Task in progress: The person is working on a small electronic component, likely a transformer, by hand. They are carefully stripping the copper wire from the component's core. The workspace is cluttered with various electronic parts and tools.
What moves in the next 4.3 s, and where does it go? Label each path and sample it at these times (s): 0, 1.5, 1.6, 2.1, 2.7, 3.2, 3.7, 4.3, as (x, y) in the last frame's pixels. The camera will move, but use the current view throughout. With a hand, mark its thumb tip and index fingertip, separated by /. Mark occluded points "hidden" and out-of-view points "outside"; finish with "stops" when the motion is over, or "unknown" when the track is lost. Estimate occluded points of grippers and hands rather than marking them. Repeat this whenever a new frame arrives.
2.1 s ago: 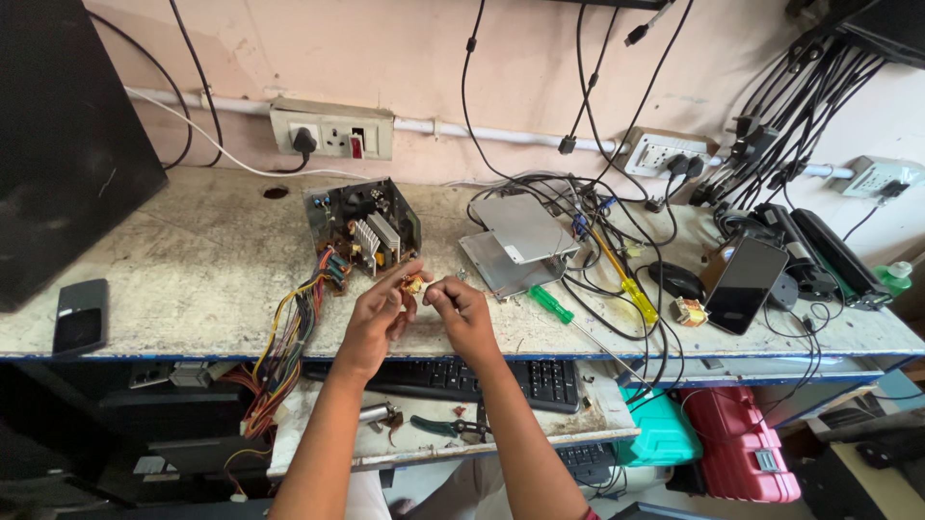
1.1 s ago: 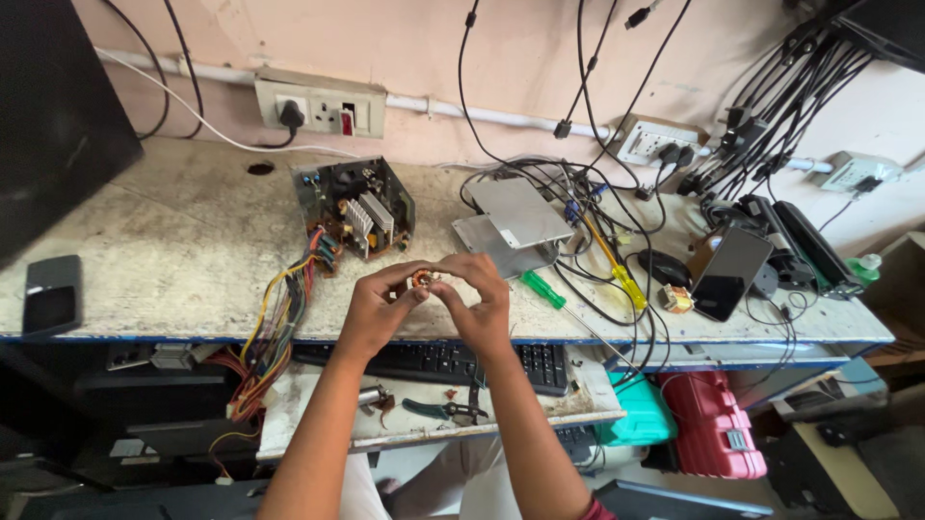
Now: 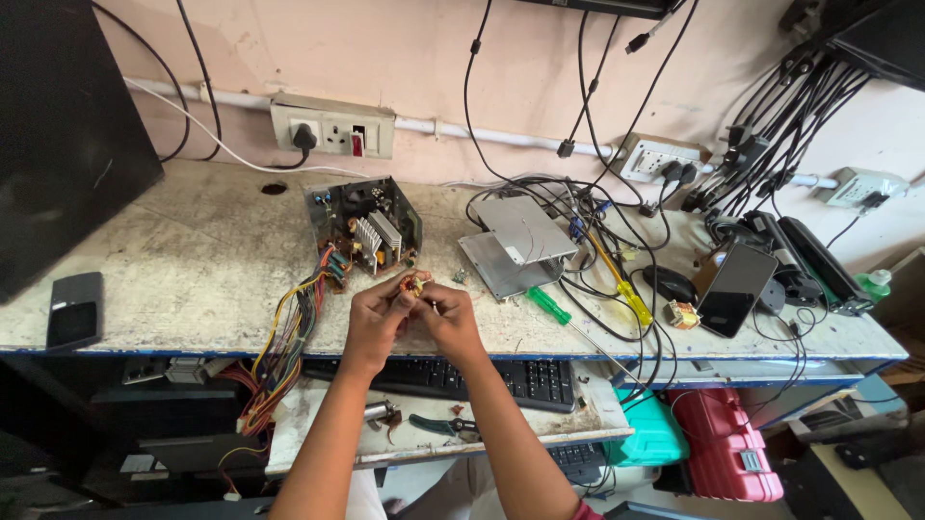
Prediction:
small yellow ring core wound with copper wire: (412, 286) (434, 301) (435, 304) (443, 317) (444, 314) (450, 323) (444, 322) (426, 305)
left hand: (409, 294)/(421, 275) (438, 315)/(436, 285) (441, 315)/(440, 284) (447, 328)/(448, 299) (447, 328)/(449, 297) (453, 336)/(455, 306) (438, 338)/(445, 309) (424, 311)/(434, 297)
right hand: (412, 303)/(406, 304) (453, 327)/(458, 324) (450, 345)/(464, 325) (462, 385)/(452, 364) (502, 460)/(489, 451) (505, 403)/(499, 392) (650, 336)/(649, 322) (650, 356)/(679, 337)

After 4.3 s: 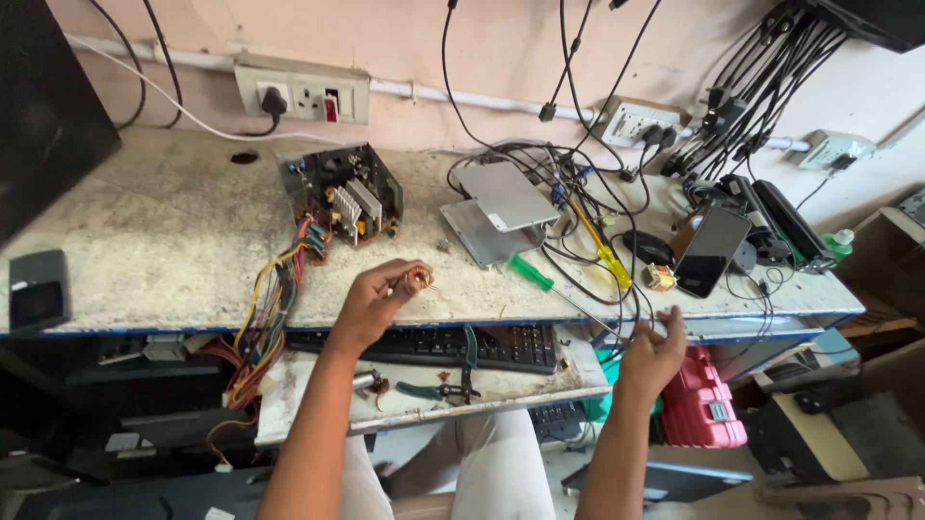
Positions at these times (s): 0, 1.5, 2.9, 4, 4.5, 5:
small yellow ring core wound with copper wire: (419, 277) (419, 288) (413, 277) (416, 274) (424, 272) (415, 259)
left hand: (417, 283)/(427, 270) (419, 303)/(430, 280) (404, 274)/(424, 275) (416, 279)/(426, 272) (414, 271)/(436, 270) (409, 258)/(422, 249)
right hand: (645, 319)/(673, 300) (418, 295)/(411, 300) (417, 290)/(417, 295) (420, 286)/(417, 286) (427, 282)/(423, 288) (430, 274)/(426, 266)

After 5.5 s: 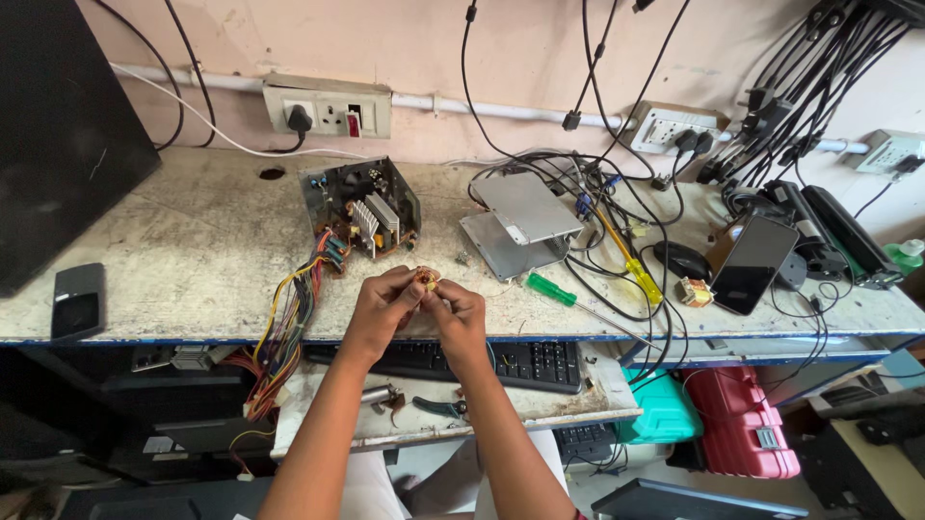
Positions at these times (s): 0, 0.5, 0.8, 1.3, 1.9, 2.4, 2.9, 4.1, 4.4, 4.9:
small yellow ring core wound with copper wire: (428, 280) (429, 284) (429, 287) (437, 296) (445, 297) (438, 291) (441, 295) (446, 304) (440, 306) (421, 294)
left hand: (422, 284)/(432, 288) (432, 300)/(436, 275) (431, 301)/(438, 281) (441, 311)/(441, 283) (449, 314)/(446, 285) (443, 305)/(445, 283) (447, 307)/(443, 284) (452, 322)/(451, 295) (447, 320)/(449, 292) (424, 303)/(430, 285)
right hand: (423, 294)/(418, 298) (432, 290)/(434, 275) (429, 293)/(432, 290) (441, 322)/(453, 311) (461, 325)/(473, 311) (483, 304)/(480, 307) (532, 338)/(513, 330) (696, 343)/(699, 320) (593, 313)/(645, 293) (443, 318)/(446, 309)

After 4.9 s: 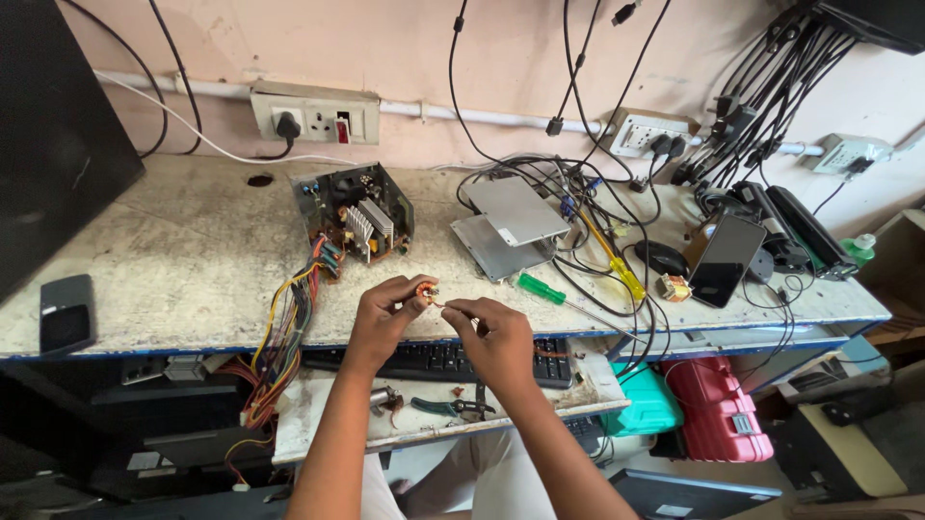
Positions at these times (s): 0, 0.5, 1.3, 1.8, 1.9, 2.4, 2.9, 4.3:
small yellow ring core wound with copper wire: (426, 292) (409, 285) (409, 274) (405, 262) (406, 265) (417, 273) stops
left hand: (430, 300)/(434, 283) (399, 288)/(420, 276) (415, 280)/(415, 261) (408, 273)/(414, 252) (410, 275)/(416, 255) (415, 279)/(423, 268) (413, 280)/(424, 265) (420, 284)/(417, 261)
right hand: (449, 314)/(451, 306) (419, 291)/(413, 295) (419, 277)/(416, 280) (421, 272)/(418, 270) (422, 274)/(419, 274) (425, 277)/(416, 272) (423, 277)/(418, 276) (431, 286)/(436, 288)

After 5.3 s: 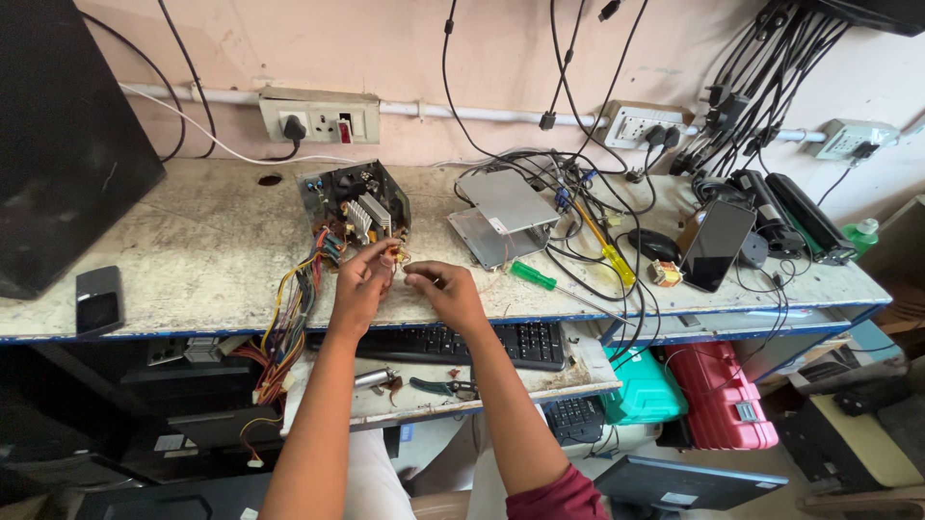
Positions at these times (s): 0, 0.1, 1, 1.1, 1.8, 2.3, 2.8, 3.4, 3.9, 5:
small yellow ring core wound with copper wire: (393, 254) (397, 256) (411, 263) (409, 265) (413, 279) (406, 280) (410, 271) (420, 270) (419, 270) (405, 275)
left hand: (390, 255)/(398, 240) (393, 258)/(402, 243) (404, 270)/(418, 259) (403, 268)/(419, 257) (405, 272)/(422, 272) (402, 269)/(414, 275) (403, 262)/(416, 260) (414, 282)/(415, 264) (414, 276)/(415, 260) (405, 278)/(412, 261)
right hand: (412, 277)/(409, 271) (412, 277)/(410, 274) (420, 273)/(418, 272) (422, 271)/(418, 270) (423, 278)/(423, 269) (420, 280)/(420, 274) (420, 274)/(420, 274) (433, 267)/(434, 264) (430, 271)/(431, 263) (412, 272)/(421, 268)

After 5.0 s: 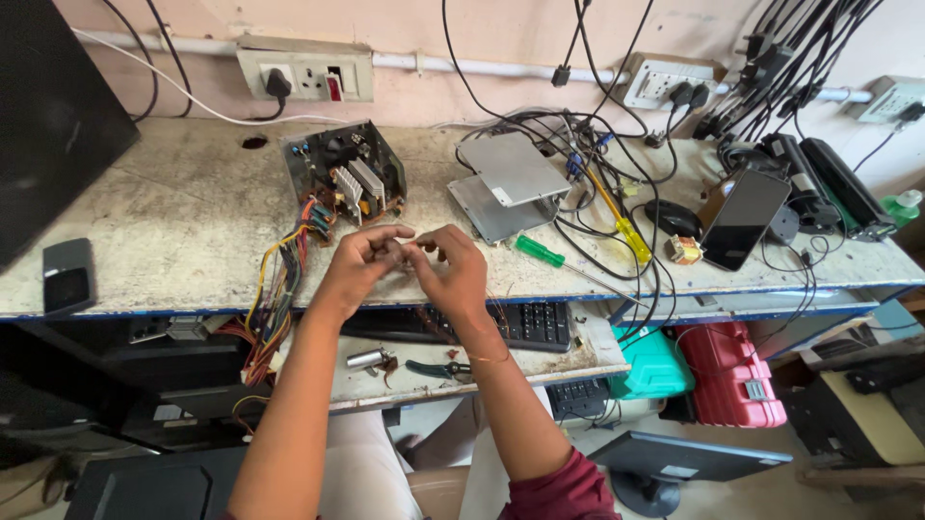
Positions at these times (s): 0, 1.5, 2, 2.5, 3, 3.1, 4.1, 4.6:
small yellow ring core wound with copper wire: (403, 253) (426, 246) (432, 232) (401, 233) (405, 243) (410, 238) (424, 231) (409, 222)
left hand: (404, 254)/(412, 236) (425, 256)/(415, 245) (426, 257)/(425, 246) (374, 232)/(389, 237) (383, 234)/(396, 246) (399, 243)/(404, 229) (434, 244)/(430, 219) (416, 233)/(411, 207)
right hand: (411, 251)/(421, 247) (427, 234)/(428, 227) (436, 222)/(433, 217) (419, 235)/(417, 234) (425, 239)/(426, 242) (431, 231)/(430, 239) (433, 238)/(427, 232) (431, 229)/(431, 227)

